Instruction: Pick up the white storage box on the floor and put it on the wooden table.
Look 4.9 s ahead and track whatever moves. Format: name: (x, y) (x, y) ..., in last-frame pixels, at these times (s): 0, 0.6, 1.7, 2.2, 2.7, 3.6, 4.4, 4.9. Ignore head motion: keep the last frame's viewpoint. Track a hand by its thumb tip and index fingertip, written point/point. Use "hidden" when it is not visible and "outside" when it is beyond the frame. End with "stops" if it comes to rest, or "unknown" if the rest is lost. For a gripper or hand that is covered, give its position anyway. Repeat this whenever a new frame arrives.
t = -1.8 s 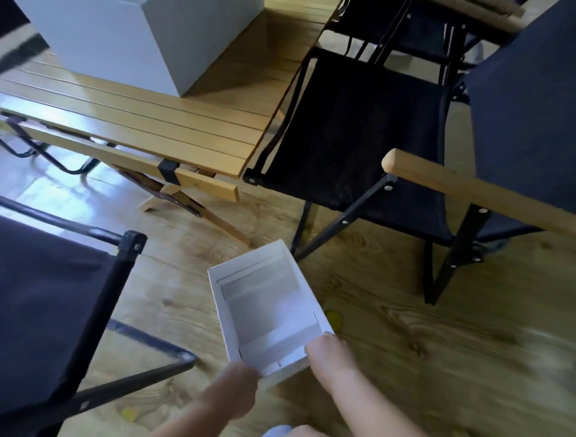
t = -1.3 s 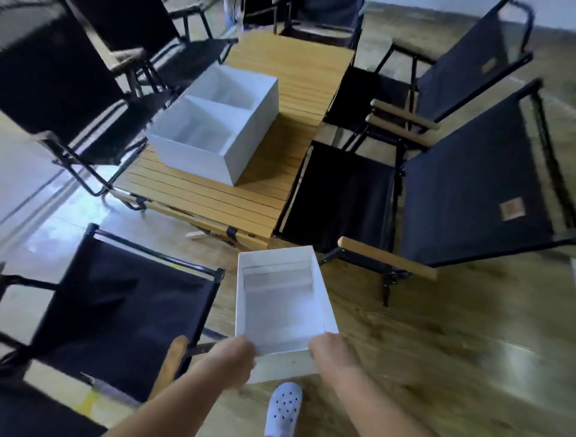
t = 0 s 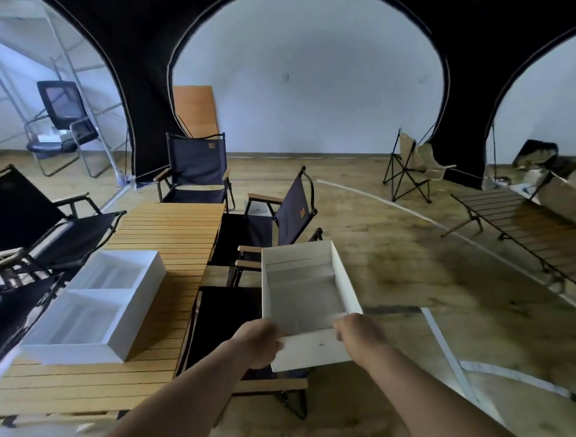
white storage box: (308, 304) (337, 242) (280, 189) (265, 196) (239, 205) (173, 232) (158, 247) (141, 252)
left hand: (282, 337)/(279, 332) (337, 264)/(336, 260) (299, 189)/(294, 185) (297, 187)/(289, 189) (272, 191)/(264, 194) (197, 219)/(191, 221) (176, 240)/(175, 240) (162, 248)/(158, 247)
right hand: (352, 334)/(347, 342) (392, 247)/(390, 251) (321, 167)/(322, 172) (304, 165)/(308, 166) (275, 171)/(276, 175) (203, 197)/(204, 203) (188, 215)/(187, 220) (177, 220)/(176, 224)

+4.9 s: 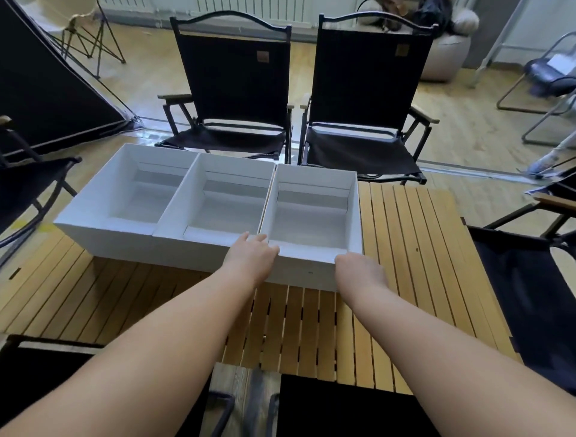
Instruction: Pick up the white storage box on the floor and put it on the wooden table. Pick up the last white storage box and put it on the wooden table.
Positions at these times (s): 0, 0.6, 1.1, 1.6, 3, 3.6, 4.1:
left hand: (256, 252)/(273, 245) (266, 292)/(281, 248) (501, 339)/(516, 260) unknown
right hand: (353, 268)/(342, 270) (396, 328)/(375, 265) outside unknown

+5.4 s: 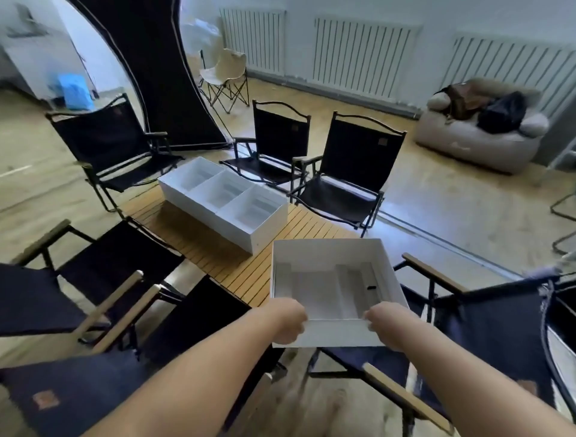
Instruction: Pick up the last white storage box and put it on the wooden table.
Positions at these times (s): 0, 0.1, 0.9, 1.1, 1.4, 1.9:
white storage box: (333, 291) (326, 277) (301, 244) (300, 242) (297, 240) (290, 236)
left hand: (298, 323)/(297, 319) (293, 306)/(290, 307) unknown
right hand: (380, 327)/(366, 318) (369, 306)/(357, 300) (333, 239)/(332, 243) (333, 236)/(333, 240) (332, 232)/(329, 238) (322, 230)/(321, 233)

